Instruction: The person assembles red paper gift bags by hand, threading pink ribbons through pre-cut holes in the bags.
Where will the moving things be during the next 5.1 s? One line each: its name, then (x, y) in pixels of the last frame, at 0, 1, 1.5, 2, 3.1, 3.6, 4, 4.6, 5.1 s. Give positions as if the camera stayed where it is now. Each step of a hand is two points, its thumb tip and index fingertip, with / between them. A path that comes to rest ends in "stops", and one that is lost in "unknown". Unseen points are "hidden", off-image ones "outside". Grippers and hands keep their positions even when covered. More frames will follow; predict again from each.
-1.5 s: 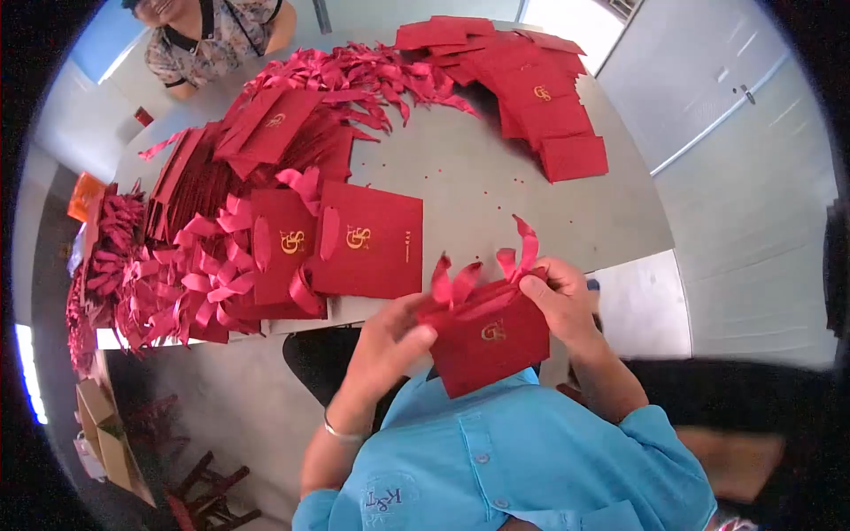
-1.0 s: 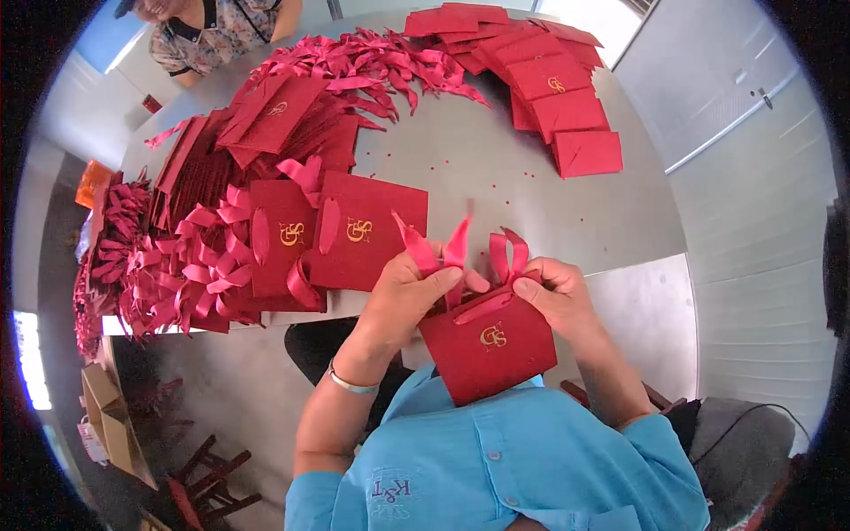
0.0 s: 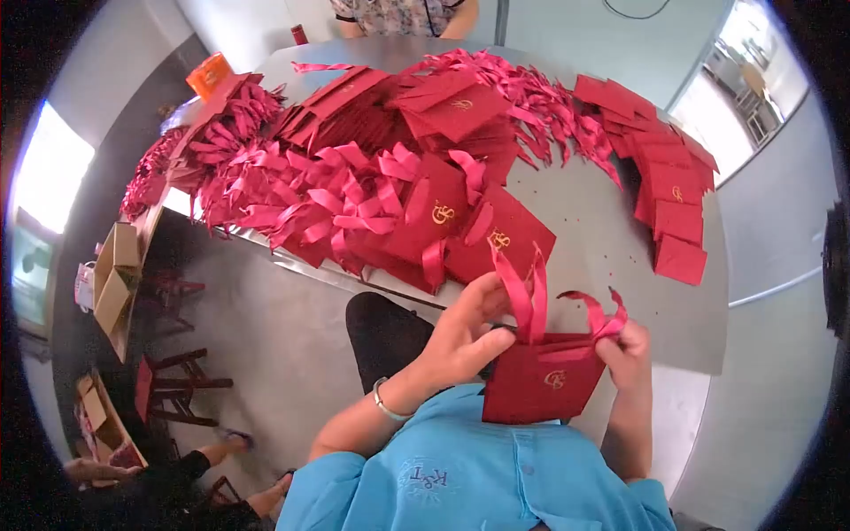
red gift bag with ribbon handles: (545, 378) (527, 264) (496, 259) (489, 257) (482, 259) (472, 253) (468, 255) stops
stack of red gift bags with ribbon handles: (494, 239) (494, 239) (494, 239) (458, 236) (453, 240) (445, 232) stops
left hand: (513, 331)/(512, 273) (511, 309)/(487, 299) (496, 314)/(476, 309) (471, 300)/(443, 281) (472, 295)/(440, 278) (457, 294)/(432, 278) (446, 285)/(431, 270) (448, 289)/(433, 276) (454, 294)/(424, 273)
right hand: (599, 348)/(591, 327) (548, 256)/(564, 208) (499, 247)/(521, 198) (490, 249)/(513, 193) (490, 248)/(502, 191) (476, 246)/(483, 173) (467, 247)/(479, 167) (481, 244)/(474, 197) (471, 243)/(469, 182)

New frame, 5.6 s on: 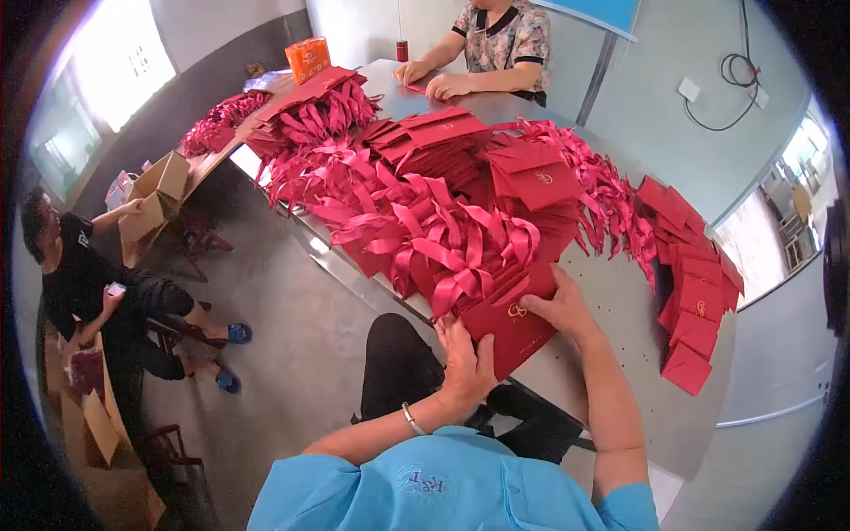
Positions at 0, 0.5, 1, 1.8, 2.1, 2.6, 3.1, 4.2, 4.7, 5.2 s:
red gift bag with ribbon handles: (515, 320) (525, 323) (544, 321) (572, 317) (565, 339) (546, 349) (498, 333) (298, 140) stops
stack of red gift bags with ribbon handles: (494, 285) (503, 291) (589, 290) (564, 300) (547, 320) (525, 328) (494, 322) (295, 137) stops
red gift bag with ribbon handles: hidden hidden (486, 314) (492, 324) (479, 333) hidden hidden hidden hidden hidden
left hand: (485, 339)/(469, 313) (492, 343)/(461, 315) (542, 337)/(532, 291) (482, 353)/(486, 358) (489, 366)/(490, 361) (522, 379)/(518, 339) (461, 333)/(458, 300) (278, 142)/(282, 143) (281, 146)/(270, 150) (317, 209)/(313, 185)
right hand: (522, 305)/(534, 271) (528, 307)/(539, 260) (582, 323)/(600, 271) (588, 308)/(593, 268) (579, 333)/(580, 278) (547, 345)/(550, 288) (549, 328)/(540, 285) (557, 296)/(560, 280) (559, 296)/(558, 282) (557, 296)/(554, 285)

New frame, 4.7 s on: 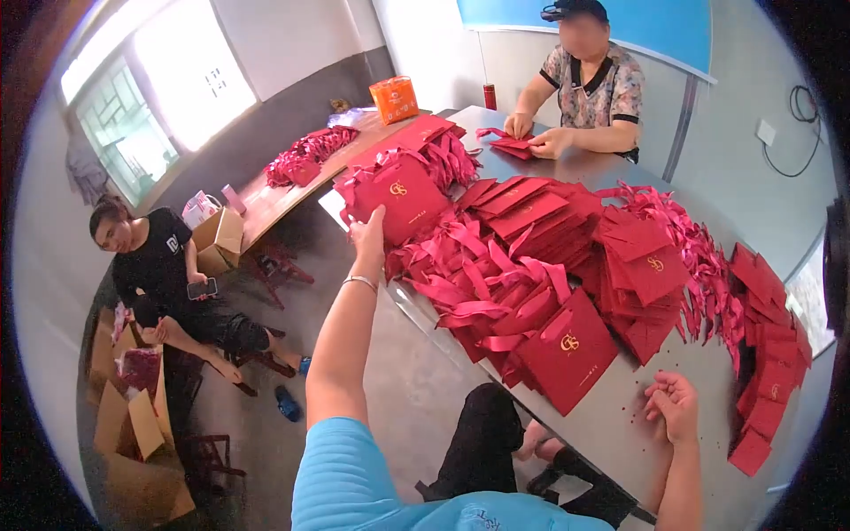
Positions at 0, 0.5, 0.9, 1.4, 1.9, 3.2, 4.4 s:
flat red paper bag without handles: (773, 396) (773, 396) (773, 396) (773, 396) (771, 382) (796, 385) (729, 389)
left hand: (380, 206)/(366, 206) (435, 304)/(433, 279) (656, 429)/(654, 424) (696, 410)/(695, 404) (680, 409)/(685, 404) (701, 398)/(705, 392) (714, 372)/(722, 365)
right hand: (657, 392)/(658, 376) (655, 393)/(654, 380) (674, 380)/(671, 368) (747, 399)/(765, 388) (754, 392)/(779, 382) unknown

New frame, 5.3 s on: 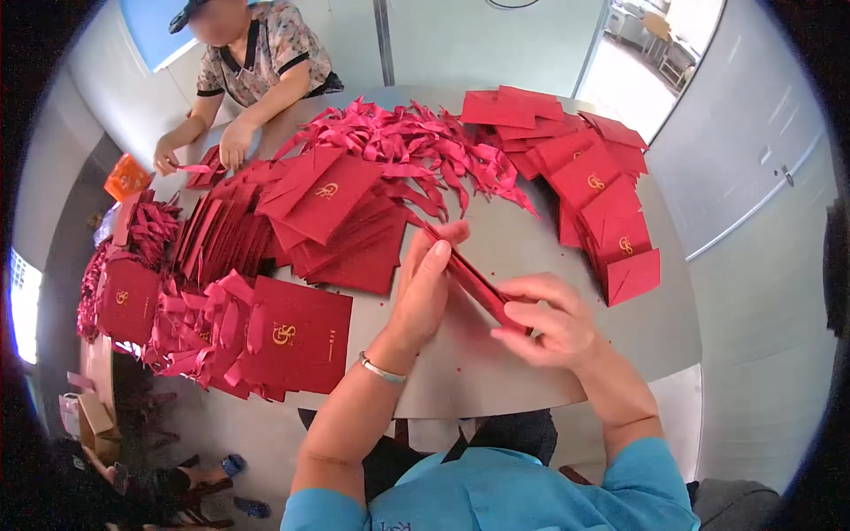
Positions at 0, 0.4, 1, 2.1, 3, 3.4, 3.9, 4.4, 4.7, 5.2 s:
flat red paper bag without handles: (478, 283) (458, 329) (485, 383) (505, 343) (508, 359) (502, 336) (490, 328) stops
left hand: (437, 241)/(456, 227) (456, 264)/(473, 260) (489, 299)/(505, 275) (478, 308)/(475, 288) (481, 323)/(489, 292) (474, 310)/(488, 286) (468, 279)/(465, 276) (478, 287)/(474, 279) (470, 285)/(463, 287) (472, 292)/(459, 290)
right hand: (495, 330)/(502, 309) (464, 394)/(451, 314) (462, 351)/(455, 318) (494, 258)/(503, 251) (542, 283)/(513, 258) (546, 270)/(515, 255) (560, 271)/(526, 256) (552, 264)/(511, 249) (547, 260)/(510, 254) (553, 289)/(541, 248)

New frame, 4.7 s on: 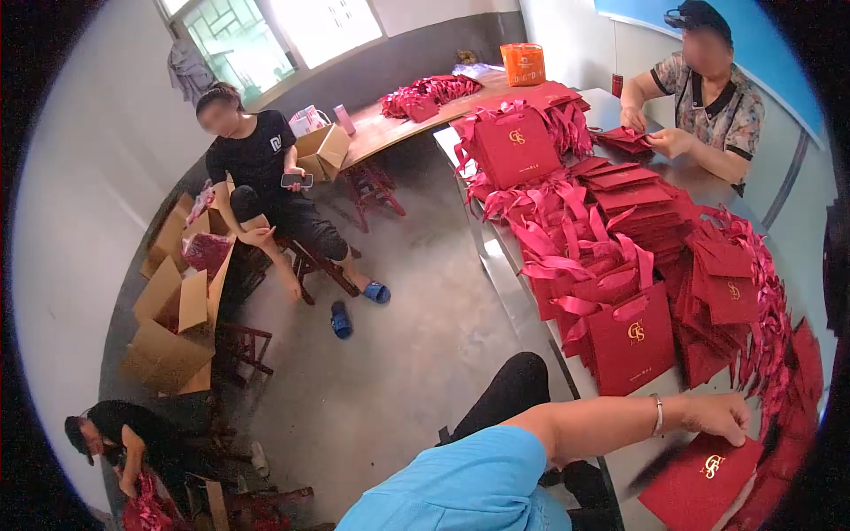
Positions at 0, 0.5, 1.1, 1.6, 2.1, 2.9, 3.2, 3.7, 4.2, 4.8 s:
flat red paper bag without handles: (704, 481) (697, 481) (696, 481) (691, 483) (669, 476) stops
pink ribbon: hidden hidden hidden hidden hidden (760, 331) (763, 315) (773, 408) (766, 443) (716, 480)
left hand: (736, 447)/(730, 443) (734, 452)/(729, 443) (733, 450)/(727, 443) (730, 451)/(725, 444) (709, 456)/(704, 444) (711, 455)/(705, 443) (714, 454)/(709, 442) (709, 457)/(705, 445) stops
right hand: (751, 479)/(743, 454) (727, 499)/(749, 470) (738, 479)/(746, 462) (731, 469)/(739, 451) (749, 446)/(754, 438) (764, 346)/(768, 340) (765, 346)/(764, 348) unknown

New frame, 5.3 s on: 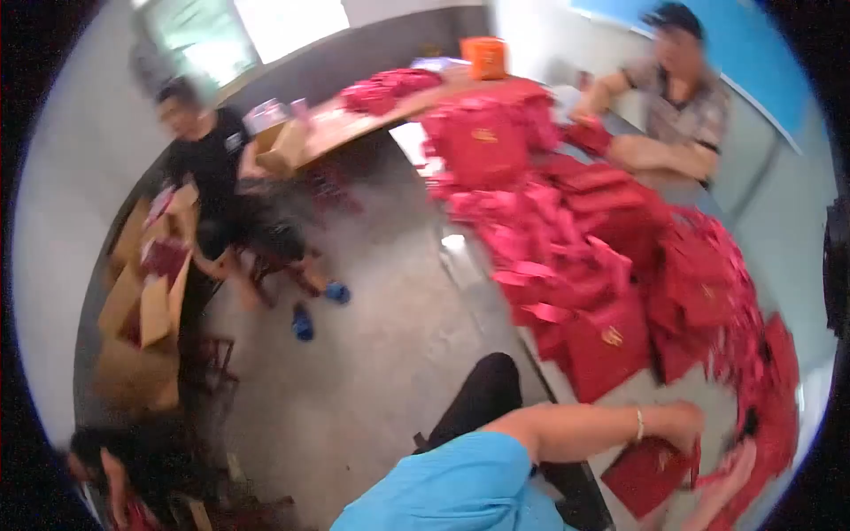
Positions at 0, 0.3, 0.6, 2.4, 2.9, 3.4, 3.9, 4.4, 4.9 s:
flat red paper bag without handles: (649, 473) (649, 475) (650, 475) hidden outside outside outside outside outside
pink ribbon: (696, 475) (704, 471) (708, 469) hidden outside outside outside outside (660, 530)
right hand: (748, 453)/(747, 441) (738, 461)/(734, 462) (725, 464)/(724, 461) unknown

